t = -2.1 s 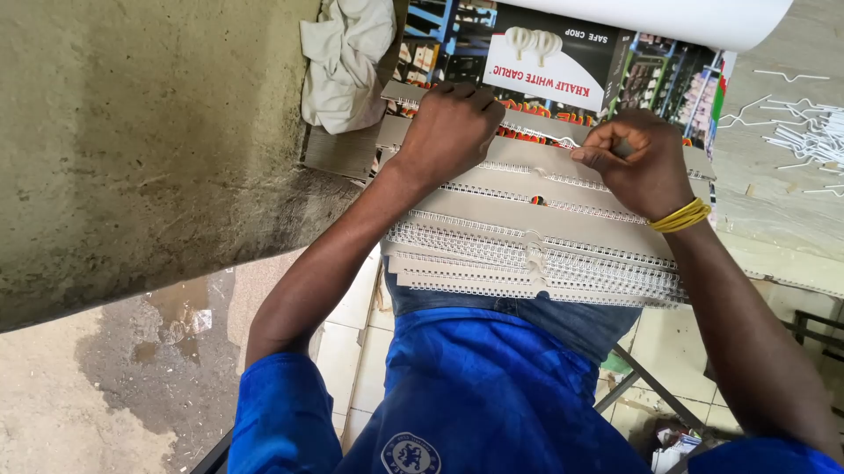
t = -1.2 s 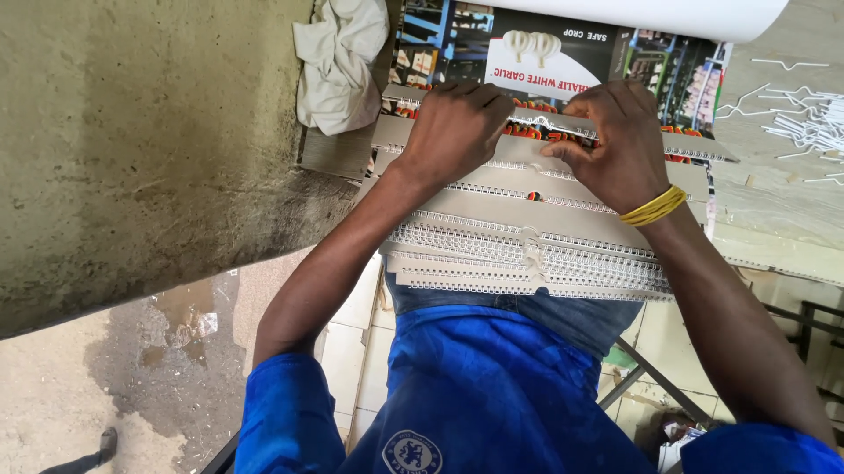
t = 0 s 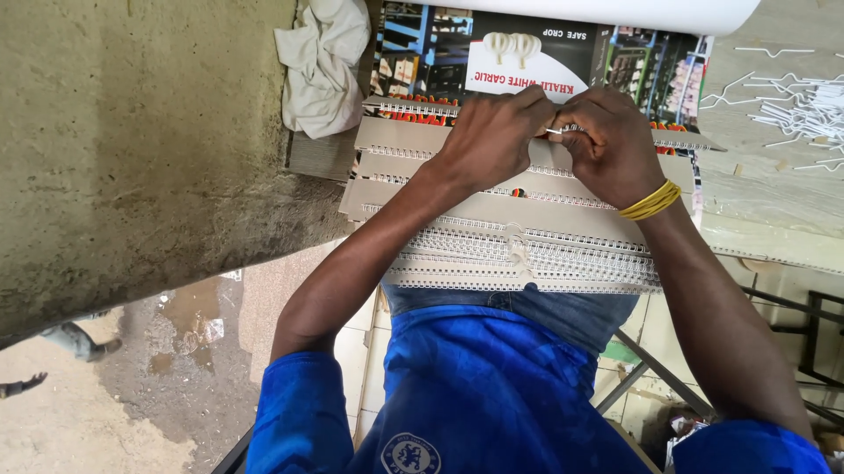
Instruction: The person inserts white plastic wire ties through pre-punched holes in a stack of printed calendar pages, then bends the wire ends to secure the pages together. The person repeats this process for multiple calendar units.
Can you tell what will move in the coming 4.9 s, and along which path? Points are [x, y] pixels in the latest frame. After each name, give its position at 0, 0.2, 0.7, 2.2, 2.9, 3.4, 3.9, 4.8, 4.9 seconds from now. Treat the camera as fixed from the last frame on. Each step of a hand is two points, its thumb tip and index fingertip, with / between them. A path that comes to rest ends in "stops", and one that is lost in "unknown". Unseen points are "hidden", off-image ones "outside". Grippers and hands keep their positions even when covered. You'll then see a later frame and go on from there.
white wire hanger: [543, 129] [542, 130] [546, 128] [522, 119] hidden hidden hidden hidden hidden
spiral-bound garlic calendar: [534, 66] [533, 67] [534, 66] [526, 63] outside outside outside outside outside
left hand: [511, 133]/[534, 122] [506, 134]/[532, 121] [516, 131]/[543, 122] [541, 298]/[539, 254] [373, 281]/[377, 280] [363, 294]/[358, 283] [376, 309]/[372, 325] unknown
right hand: [564, 130]/[556, 124] [565, 129]/[553, 123] [564, 128]/[569, 125] [552, 136]/[560, 119] [726, 247]/[691, 274] [623, 308]/[616, 305] [659, 292]/[666, 282] [750, 280]/[744, 277] [744, 272]/[738, 267]

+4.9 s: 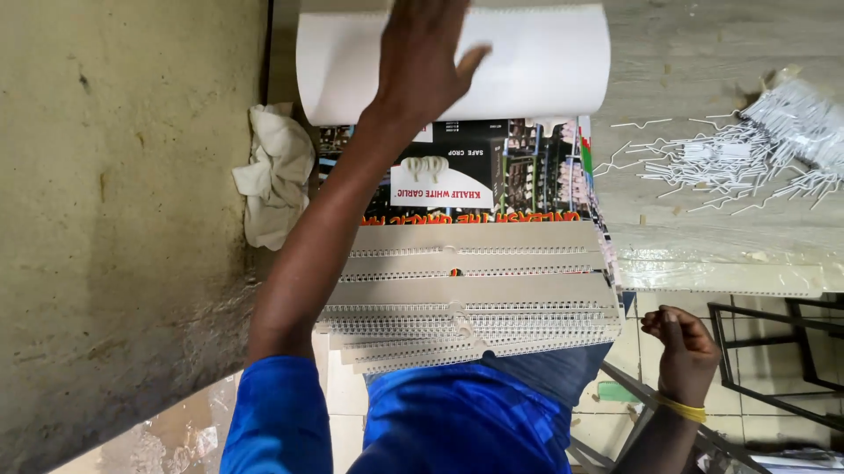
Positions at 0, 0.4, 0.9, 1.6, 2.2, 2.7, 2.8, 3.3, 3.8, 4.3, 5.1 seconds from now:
spiral-bound garlic calendar: [439, 76] [448, 73] [454, 74] [455, 48] [456, 48] [451, 46] [453, 33] [453, 43] [431, 96] stops
white wire hanger: hidden hidden hidden [687, 100] [691, 64] [617, 60] [616, 40] [600, 17] [528, 149] [483, 242] [474, 238]
right hand: [668, 314]/[662, 310] [679, 235]/[675, 231] [659, 131]/[668, 123] [683, 111]/[686, 119] [680, 90]/[668, 98] [604, 82]/[599, 89] [602, 68]/[596, 74] [600, 35]/[600, 48] [549, 161]/[539, 171] [496, 237]/[493, 236] [500, 238]/[501, 239]

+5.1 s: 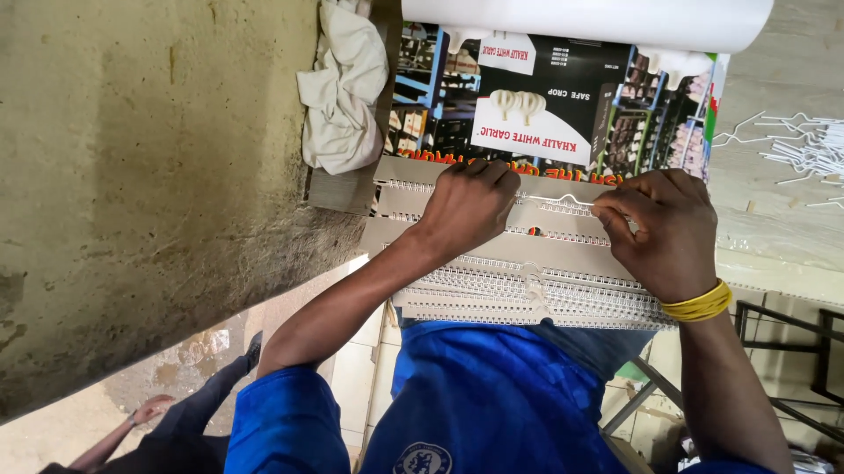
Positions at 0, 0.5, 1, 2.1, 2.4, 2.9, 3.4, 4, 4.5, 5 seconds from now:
white wire hanger: [567, 198] [562, 201] [563, 202] [529, 196] [516, 189] [518, 183] [554, 191] [559, 187] [559, 183] [553, 188]
left hand: [500, 192]/[499, 193] [497, 195]/[499, 191] [498, 194]/[500, 191] [468, 180]/[471, 195] [477, 181]/[479, 196] [486, 171]/[486, 183] [537, 181]/[544, 187] [536, 173]/[539, 183] stops
right hand: [598, 202]/[601, 203] [594, 207]/[593, 213] [596, 210]/[593, 216] [555, 198]/[554, 200] [539, 193]/[539, 197] [535, 198]/[547, 189] [555, 188]/[564, 188] [557, 186]/[565, 188] [561, 183]/[564, 181] [558, 190]/[565, 185]

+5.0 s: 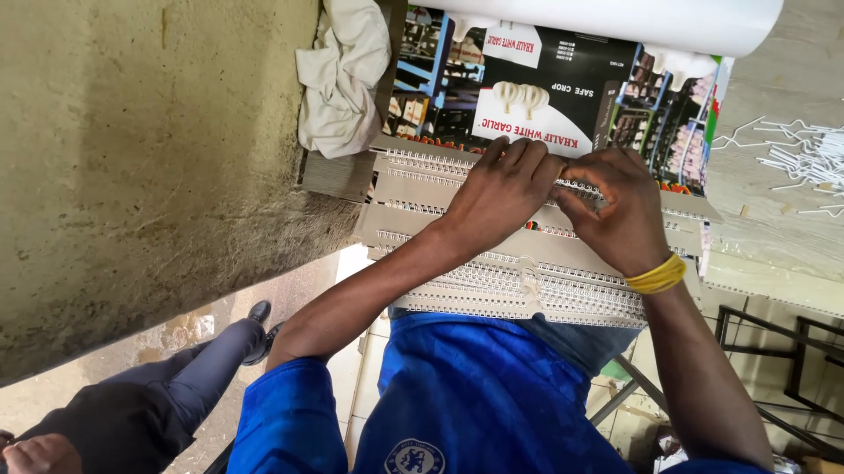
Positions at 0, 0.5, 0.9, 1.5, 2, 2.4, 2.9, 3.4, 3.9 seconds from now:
white wire hanger: [554, 182] [554, 185] [558, 180] [560, 180] [557, 172] [562, 168] [543, 167] hidden hidden
spiral-bound garlic calendar: [549, 105] [550, 106] [554, 105] [553, 108] [555, 108] [554, 108] [551, 102] outside [594, 8]
left hand: [539, 167]/[540, 172] [531, 175]/[541, 175] [557, 165]/[551, 161] [551, 163]/[554, 159] [554, 164]/[547, 163] [548, 180]/[571, 164] [513, 159]/[538, 145] [496, 192]/[503, 176] [528, 218]/[532, 208]
right hand: [558, 185]/[565, 180] [568, 178]/[569, 182] [572, 173]/[584, 181] [571, 168]/[584, 184] [575, 169]/[591, 184] [573, 167]/[595, 174] [567, 167]/[581, 158] outside [768, 128]/[765, 111]

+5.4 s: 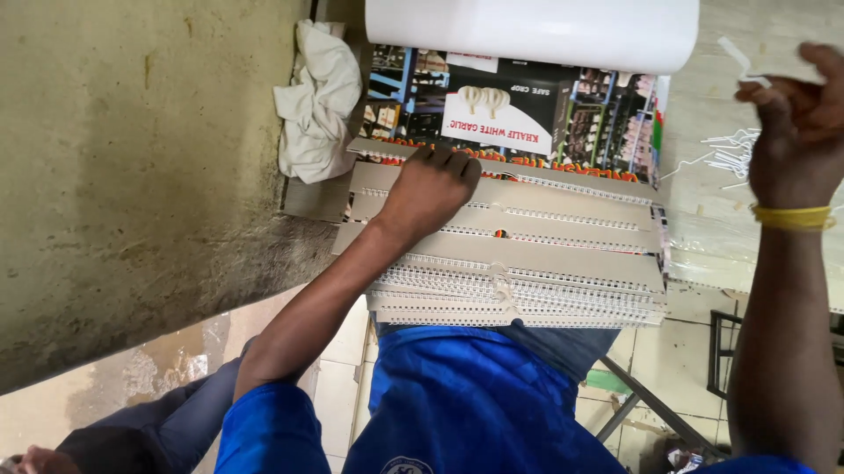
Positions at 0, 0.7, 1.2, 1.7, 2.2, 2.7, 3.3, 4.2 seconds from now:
white wire hanger: [745, 71] [532, 186] [507, 176] [487, 174] [494, 166] [522, 176] stops
left hand: [450, 175]/[461, 169] [453, 187]/[459, 185] [435, 161]/[440, 171] [439, 166]/[439, 178] [462, 164]/[467, 162] [500, 172]/[509, 173] [499, 165]/[502, 169] [493, 160]/[503, 166]
right hand: [752, 88]/[775, 63] [546, 189]/[555, 192] [521, 179]/[526, 184] [493, 175]/[497, 180] [528, 173]/[536, 166] [523, 174]/[526, 174] [534, 171]/[531, 168] [534, 171]/[535, 166]

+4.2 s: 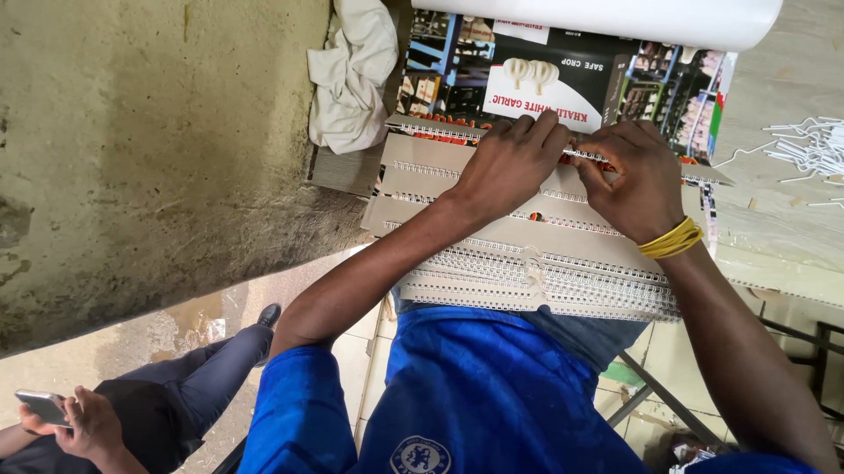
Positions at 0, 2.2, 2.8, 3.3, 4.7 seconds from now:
spiral-bound garlic calendar: [559, 87] hidden [593, 4] stops
white wire hanger: hidden hidden [737, 155] [737, 146] [775, 116]
left hand: [536, 140]/[547, 146] [501, 160]/[514, 123] [527, 197]/[537, 173] [489, 199]/[500, 179] [479, 184]/[492, 182]

